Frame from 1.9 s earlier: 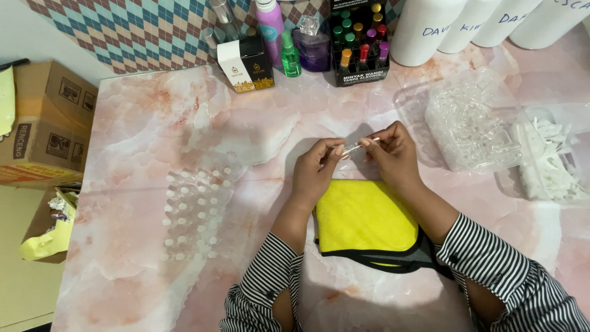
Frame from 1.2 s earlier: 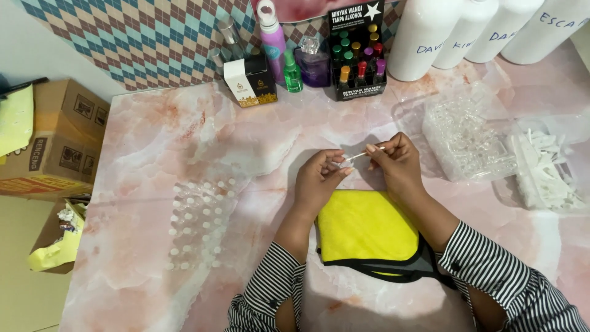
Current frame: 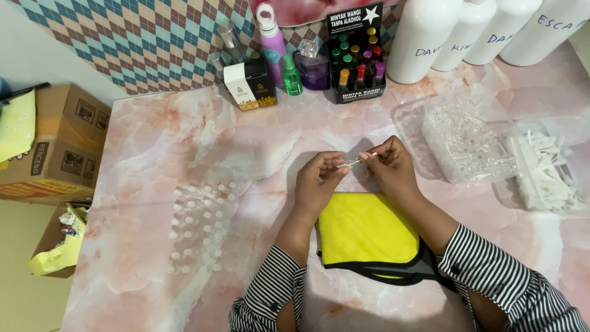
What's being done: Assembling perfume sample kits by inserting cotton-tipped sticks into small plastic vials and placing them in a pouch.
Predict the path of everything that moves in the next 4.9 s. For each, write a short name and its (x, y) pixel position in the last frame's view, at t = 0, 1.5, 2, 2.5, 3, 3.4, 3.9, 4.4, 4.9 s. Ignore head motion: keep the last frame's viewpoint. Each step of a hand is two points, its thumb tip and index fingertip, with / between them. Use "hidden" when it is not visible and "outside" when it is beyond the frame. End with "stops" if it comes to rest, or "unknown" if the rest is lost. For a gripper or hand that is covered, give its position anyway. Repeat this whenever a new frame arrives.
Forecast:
white cotton swab: (360, 160) (359, 159) (370, 154) (360, 163) (361, 161) (368, 158) (360, 162) (367, 155) (361, 161)
left hand: (349, 168)/(344, 156) (336, 161)/(343, 153) (343, 165)/(340, 151) (347, 170)/(340, 153) (343, 168)/(345, 150) (344, 169)/(340, 147) (347, 173)/(340, 149) (339, 164)/(344, 153) (350, 171)/(343, 155)
right hand: (362, 154)/(375, 154) (364, 153)/(376, 153) (379, 143)/(390, 147) (362, 156)/(374, 155) (364, 153)/(376, 153) (373, 146)/(384, 150) (364, 155)/(377, 156) (375, 146)/(388, 150) (364, 153)/(378, 155)

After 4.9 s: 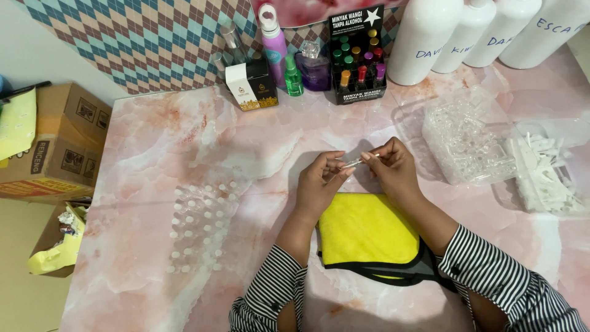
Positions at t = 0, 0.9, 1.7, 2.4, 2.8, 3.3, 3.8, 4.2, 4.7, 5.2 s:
white cotton swab: (361, 161) (370, 155) (364, 160) (368, 157) (369, 154) (369, 173) (368, 178) stops
small clear vial: (342, 167) (340, 164) (342, 168) (341, 166) (342, 162) (345, 174) (317, 191) (338, 194) (334, 188) (337, 196)
left hand: (351, 172)/(343, 155) (345, 167)/(338, 152) (351, 174)/(344, 158) (340, 163)/(344, 153) (346, 169)/(342, 154) (344, 176)/(344, 156) (314, 188)/(314, 171) (341, 197)/(346, 182) (329, 187)/(336, 176) (342, 192)/(349, 189)
right hand: (364, 153)/(378, 155) (376, 145)/(387, 150) (369, 149)/(382, 154) (374, 147)/(386, 152) (374, 145)/(386, 149) (370, 181)/(372, 169) (339, 225)/(336, 212) (356, 205)/(349, 193) (356, 203)/(345, 189) (356, 204)/(345, 188)

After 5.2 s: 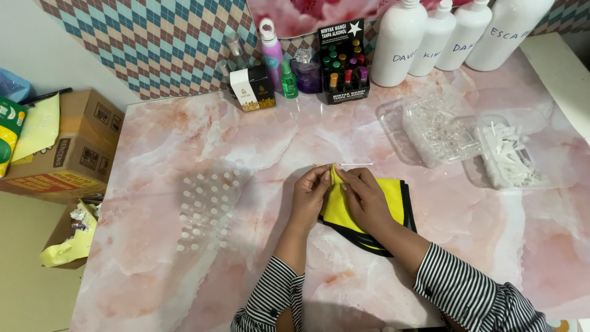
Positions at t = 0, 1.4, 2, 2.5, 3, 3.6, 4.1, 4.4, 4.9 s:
left hand: (333, 171)/(339, 169) (320, 168)/(325, 160) (329, 171)/(330, 165) (325, 170)/(330, 159) (331, 171)/(336, 162) (317, 168)/(322, 159) (327, 172)/(331, 164) (319, 169)/(324, 160) (326, 175)/(330, 166)

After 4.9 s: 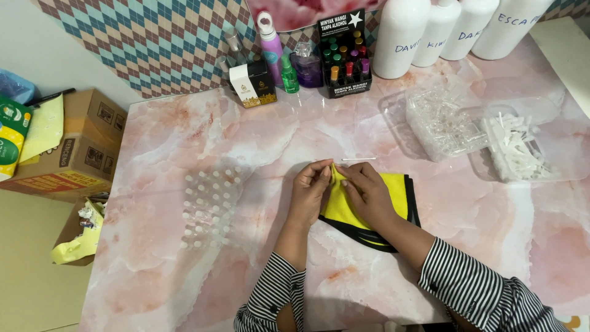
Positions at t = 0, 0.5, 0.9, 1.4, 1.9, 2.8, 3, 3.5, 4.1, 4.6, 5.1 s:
right hand: (345, 179)/(334, 166) (348, 178)/(346, 168) (341, 181)/(332, 171) (342, 180)/(335, 165) (343, 180)/(336, 165) (344, 180)/(336, 170) (340, 184)/(335, 178) (342, 182)/(335, 175) (336, 186)/(330, 180) (354, 174)/(355, 167) (336, 187)/(332, 178)

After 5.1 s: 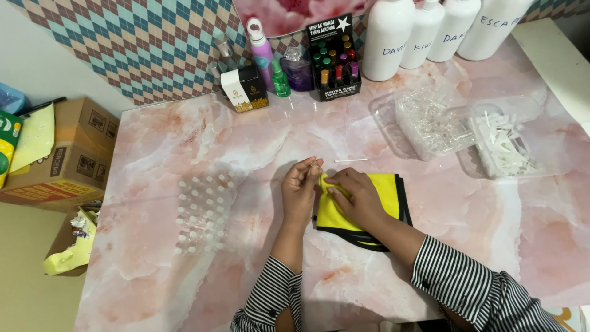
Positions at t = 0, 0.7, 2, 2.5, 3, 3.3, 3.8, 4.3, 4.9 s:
small clear vial: (315, 171) (320, 170) (368, 154) (503, 149) (507, 149) (453, 154) (323, 173) (317, 173) (316, 173)
small white vial stopper: hidden hidden hidden hidden (501, 145) (481, 131) (341, 157) (328, 166) (324, 168)
left hand: (316, 168)/(316, 158) (320, 169)/(319, 159) (369, 161)/(364, 150) (498, 154)/(505, 144) (501, 155)/(506, 145) (453, 158)/(459, 145) (329, 176)/(324, 164) (323, 176)/(317, 167) (317, 174)/(312, 168)
right hand: (328, 189)/(325, 181) (329, 191)/(327, 185) (376, 159)/(372, 151) (491, 160)/(489, 148) (502, 147)/(501, 141) (488, 129)/(487, 124) (339, 162)/(342, 149) (327, 160)/(336, 158) (326, 161)/(321, 169)

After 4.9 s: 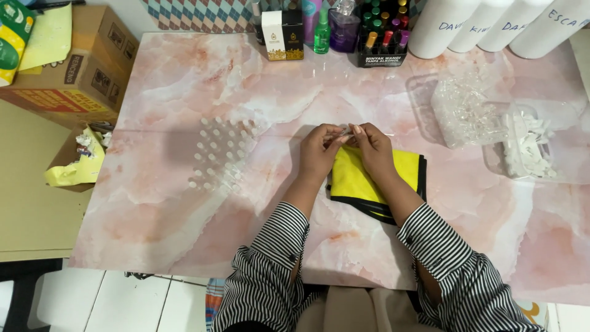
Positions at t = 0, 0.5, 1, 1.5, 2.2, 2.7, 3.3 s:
small clear vial: (343, 136) (340, 131) (269, 140) (256, 146) (290, 143) hidden hidden
small white vial stopper: (352, 132) (347, 127) (267, 134) (255, 141) (289, 138) hidden hidden
left hand: (345, 136)/(341, 130) (340, 137)/(338, 125) (271, 146)/(268, 138) (258, 156)/(250, 155) (287, 151)/(263, 147) (375, 167)/(371, 142) (402, 163)/(397, 144)
right hand: (356, 125)/(349, 133) (341, 131)/(348, 124) (271, 144)/(268, 131) (258, 148)/(259, 138) (292, 140)/(293, 130) (374, 140)/(374, 130) (391, 138)/(392, 132)

